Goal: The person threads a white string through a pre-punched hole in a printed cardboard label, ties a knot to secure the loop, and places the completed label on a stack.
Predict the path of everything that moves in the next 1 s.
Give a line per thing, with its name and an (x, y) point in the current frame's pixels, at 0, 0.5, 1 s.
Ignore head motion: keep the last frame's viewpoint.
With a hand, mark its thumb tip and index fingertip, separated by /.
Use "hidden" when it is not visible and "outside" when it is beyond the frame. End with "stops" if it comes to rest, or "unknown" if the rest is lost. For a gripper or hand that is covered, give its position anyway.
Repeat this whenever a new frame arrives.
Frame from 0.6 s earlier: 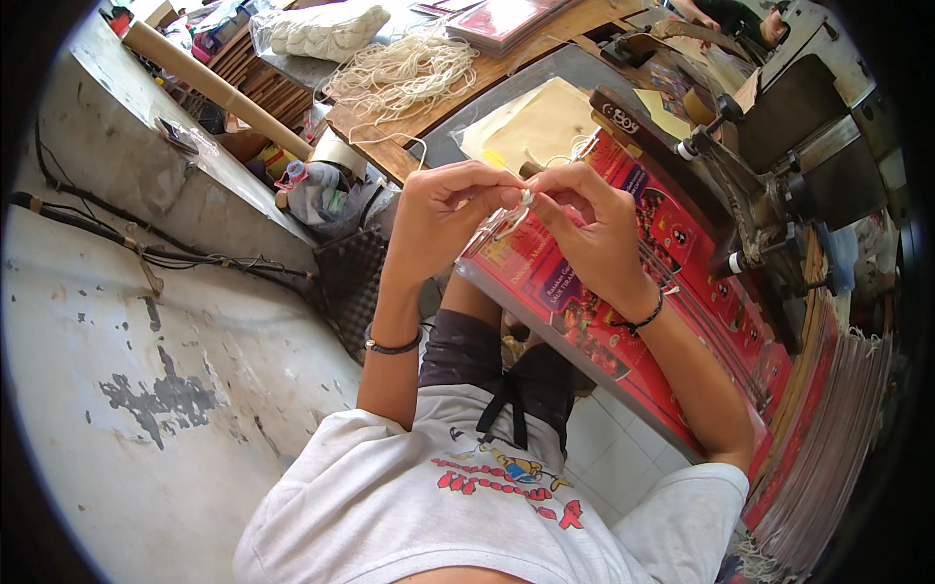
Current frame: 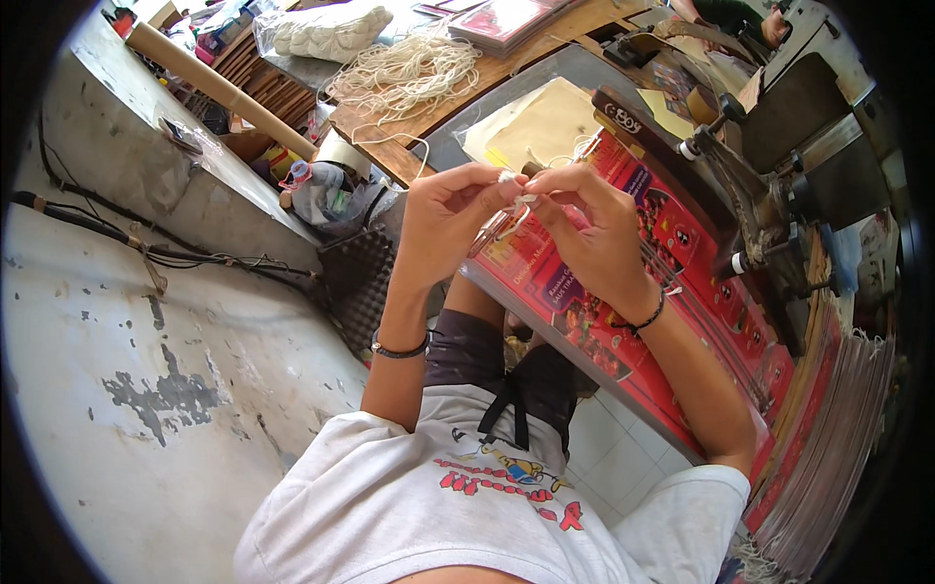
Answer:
white string: (519, 206) (515, 205) (487, 176)
left hand: (506, 180)/(515, 174) (508, 185)/(510, 178) (463, 150)/(459, 150)
right hand: (536, 197)/(536, 183) (532, 200)/(527, 182) (512, 212)/(517, 207)

